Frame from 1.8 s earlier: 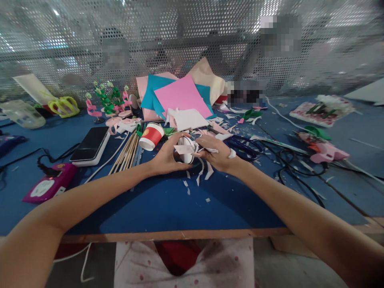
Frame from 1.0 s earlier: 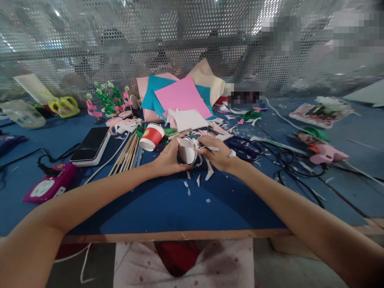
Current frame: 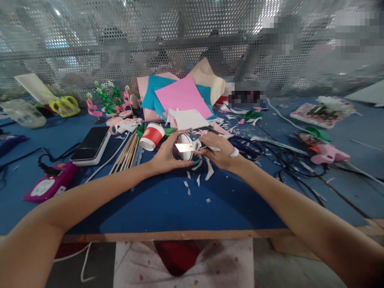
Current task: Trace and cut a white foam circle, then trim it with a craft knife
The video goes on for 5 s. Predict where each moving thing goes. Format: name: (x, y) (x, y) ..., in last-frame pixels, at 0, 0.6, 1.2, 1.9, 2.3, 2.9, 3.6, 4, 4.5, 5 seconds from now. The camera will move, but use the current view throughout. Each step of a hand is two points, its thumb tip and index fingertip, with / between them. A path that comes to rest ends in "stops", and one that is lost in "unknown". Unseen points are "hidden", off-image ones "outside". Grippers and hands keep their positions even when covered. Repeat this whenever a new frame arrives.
white foam circle with dark rim: (184, 146) (184, 147) (184, 147) (182, 148) (176, 149) (171, 147) stops
red and black craft knife: (200, 147) (199, 150) (199, 149) (198, 149) (190, 150) (183, 149) (185, 152) (183, 152) (182, 154) (186, 150)
left hand: (194, 163)/(191, 134) (194, 165)/(190, 134) (194, 163)/(190, 135) (188, 162)/(188, 136) (179, 162)/(180, 137) (175, 162)/(181, 139) (178, 162)/(176, 138) (180, 163)/(178, 139) (179, 163)/(179, 143) (177, 161)/(174, 139)
right hand: (200, 152)/(195, 147) (198, 156)/(194, 148) (196, 156)/(195, 148) (196, 156)/(194, 148) (186, 157)/(185, 149) (180, 154)/(180, 148) (185, 157)/(183, 151) (184, 158)/(181, 151) (182, 159)/(181, 152) (185, 154)/(184, 148)

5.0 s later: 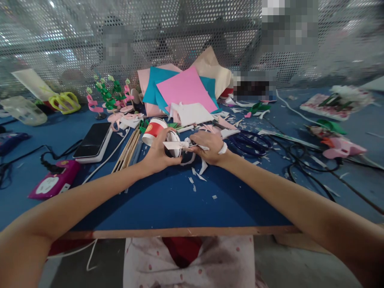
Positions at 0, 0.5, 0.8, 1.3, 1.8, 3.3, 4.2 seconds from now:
white foam circle with dark rim: (173, 143) (176, 146) (179, 151) (175, 143) (174, 141) (177, 145) (181, 151)
left hand: (181, 156)/(178, 134) (184, 159)/(183, 135) (185, 163)/(187, 141) (186, 155)/(177, 132) (188, 156)/(179, 129) (190, 160)/(182, 135) (187, 165)/(186, 140)

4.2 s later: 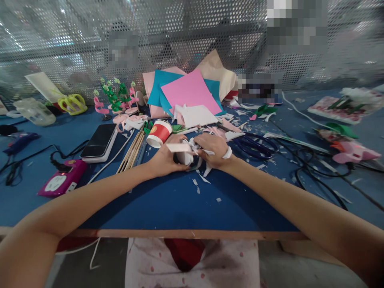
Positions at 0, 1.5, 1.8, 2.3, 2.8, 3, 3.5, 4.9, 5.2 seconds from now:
white foam circle with dark rim: (185, 153) (181, 146) (180, 145) (179, 146) (178, 145) (183, 154) (180, 146) stops
left hand: (191, 168)/(190, 143) (193, 164)/(186, 133) (192, 163)/(185, 133) (191, 164)/(185, 135) (190, 162)/(184, 134) (192, 166)/(190, 138) (190, 163)/(185, 134) stops

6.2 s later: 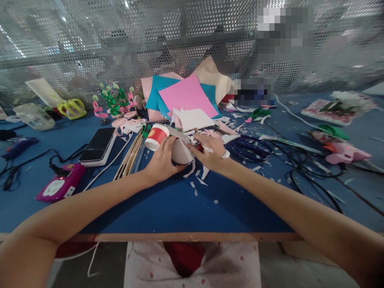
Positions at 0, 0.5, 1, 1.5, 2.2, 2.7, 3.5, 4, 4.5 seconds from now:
white foam circle with dark rim: (182, 152) (181, 152) (180, 148) (176, 142) (174, 141) (175, 136) (170, 142) stops
red and black craft knife: (194, 143) (195, 143) (201, 139) (203, 136) (211, 128) (196, 147) (196, 150) stops
left hand: (184, 163)/(177, 138) (186, 164)/(174, 139) (185, 160)/(176, 134) (179, 155)/(171, 125) (180, 144)/(173, 135) (178, 143)/(175, 135) (183, 152)/(179, 140) (181, 154)/(179, 141) (180, 149)/(178, 143)
right hand: (184, 143)/(191, 144) (193, 144)/(191, 144) (193, 137)/(194, 141) (190, 137)/(195, 139) (198, 128)/(203, 121) (191, 135)/(185, 141) (188, 138)/(186, 147) (187, 139)/(187, 152) (186, 140)/(186, 154)

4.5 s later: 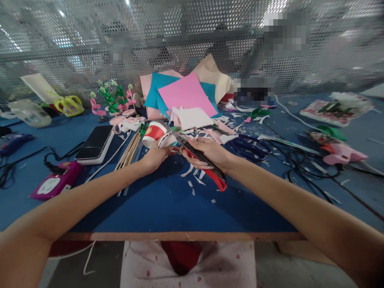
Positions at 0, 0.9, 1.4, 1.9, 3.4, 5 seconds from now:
left hand: (178, 147)/(176, 141) (175, 150)/(177, 142) (174, 149)/(177, 141) (175, 148)/(177, 142) (170, 145)/(172, 138) (168, 146)/(172, 142)

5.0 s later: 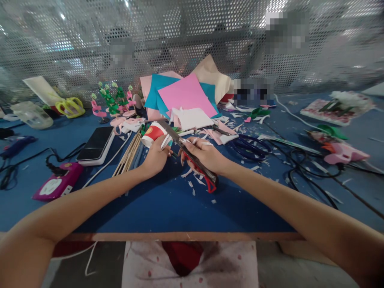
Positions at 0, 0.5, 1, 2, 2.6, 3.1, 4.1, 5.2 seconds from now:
white foam circle with dark rim: (166, 142) (167, 145) (166, 145) (170, 143) (175, 150) (174, 142) (176, 142) (182, 147)
red and black craft knife: (187, 151) (186, 154) (186, 154) (193, 146) (195, 142) (203, 138) (205, 136) (201, 141)
left hand: (169, 147)/(172, 143) (169, 148)/(174, 144) (169, 147)/(174, 145) (178, 147)/(177, 144) (185, 156)/(174, 143) (177, 149)/(172, 134) (180, 148)/(174, 140) (168, 134)/(184, 139)
right hand: (180, 142)/(185, 151) (180, 144)/(183, 154) (179, 146)/(182, 155) (187, 133)/(191, 142) (178, 146)/(186, 140) (186, 139)/(191, 134) (189, 141)/(194, 136) (188, 143)/(190, 136)

